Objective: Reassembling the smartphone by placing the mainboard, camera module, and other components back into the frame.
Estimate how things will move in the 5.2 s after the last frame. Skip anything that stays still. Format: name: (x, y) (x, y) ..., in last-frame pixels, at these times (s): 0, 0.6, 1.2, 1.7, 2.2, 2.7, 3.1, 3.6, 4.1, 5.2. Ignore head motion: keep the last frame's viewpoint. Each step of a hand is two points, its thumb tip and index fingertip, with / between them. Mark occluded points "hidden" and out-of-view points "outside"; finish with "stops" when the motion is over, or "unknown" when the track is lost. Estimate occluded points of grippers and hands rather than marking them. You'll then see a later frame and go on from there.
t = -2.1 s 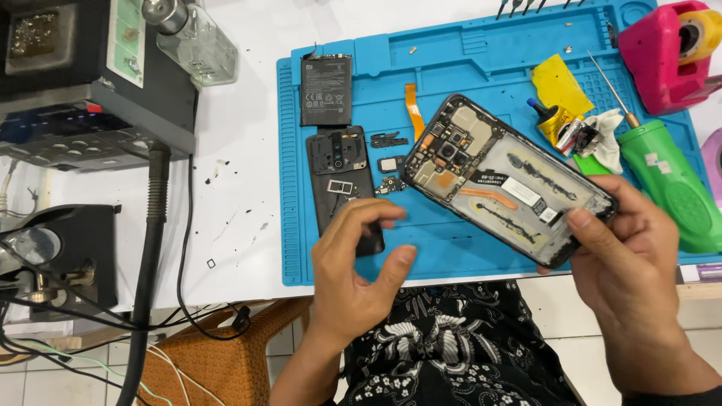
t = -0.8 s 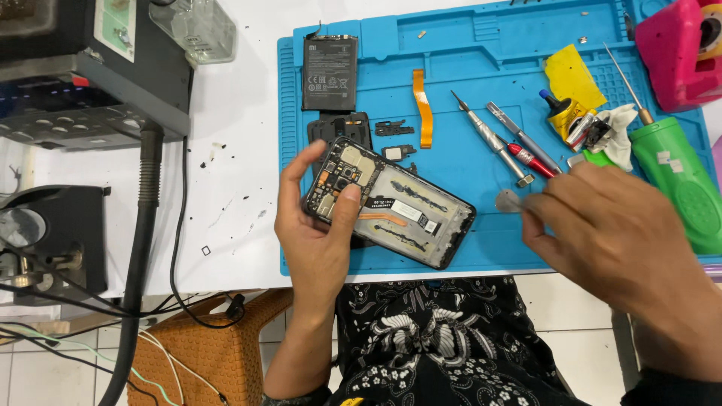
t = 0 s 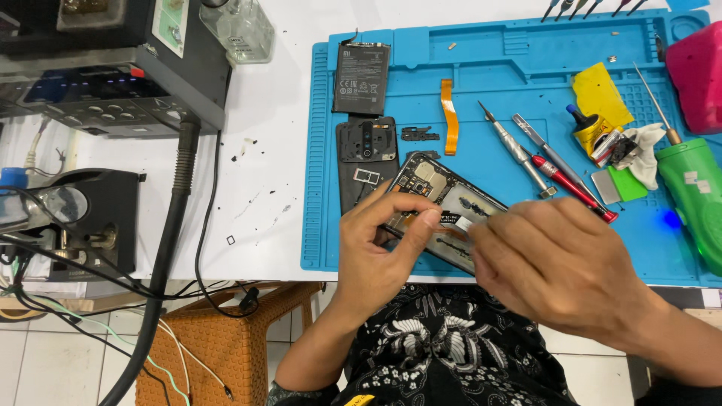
opened smartphone frame with mainboard: (449, 217) (456, 221) (453, 215) (451, 217) (450, 226) (451, 231) (452, 234) stops
left hand: (437, 215)/(436, 217) (446, 225)/(447, 221) (417, 216)/(410, 164) (422, 214)/(414, 172) (426, 211)/(427, 191) (435, 215)/(432, 204) (435, 218)/(432, 207) (437, 221)/(434, 207) (439, 224)/(436, 211) (440, 223)/(437, 214)
right hand: (469, 249)/(475, 231) (467, 226)/(472, 225) (480, 199)/(485, 198) (481, 203)/(472, 195) (472, 206)/(474, 207) (476, 212)/(473, 214) (473, 216)/(474, 216) (477, 216)/(479, 215) (485, 222)/(484, 214) (485, 220)/(485, 216)

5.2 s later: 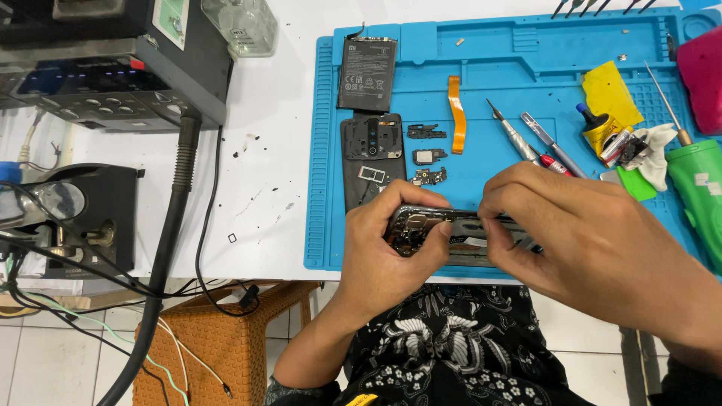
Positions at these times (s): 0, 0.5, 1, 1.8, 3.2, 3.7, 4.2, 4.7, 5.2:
right hand: (493, 220)/(494, 216) (493, 218)/(495, 216) (496, 226)/(497, 218) (496, 229)/(497, 218) (499, 230)/(504, 227) (498, 230)/(502, 227) (500, 228)/(503, 223) (500, 232)/(501, 224) (494, 232)/(495, 225)

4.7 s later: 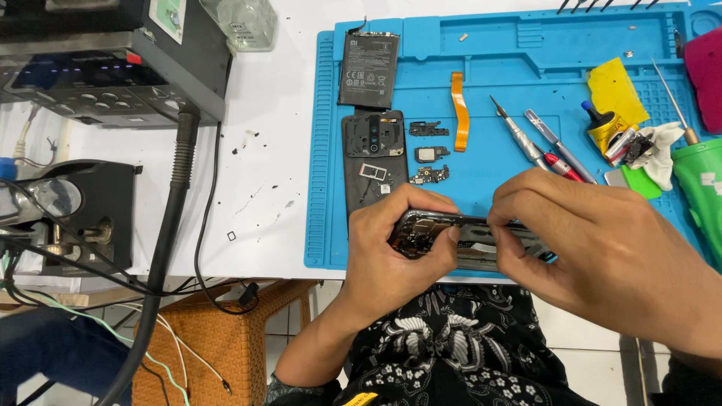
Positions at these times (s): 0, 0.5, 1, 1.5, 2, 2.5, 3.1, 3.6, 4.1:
opened smartphone frame with mainboard: (472, 241) (468, 241) (466, 237) (462, 235) (490, 184) (526, 186) (508, 209) stops
left hand: (455, 231)/(451, 217) (449, 230)/(448, 216) (443, 222)/(445, 210) (447, 212)/(436, 208) (424, 191)/(414, 185) (459, 214)/(465, 197) (474, 252)/(459, 245) (466, 245)/(463, 243) (466, 247)/(464, 245)
right hand: (504, 232)/(505, 224) (498, 232)/(499, 225) (492, 223)/(494, 217) (484, 224)/(485, 219) (529, 219)/(579, 150) (539, 194)/(542, 157) (523, 205)/(519, 177) stops

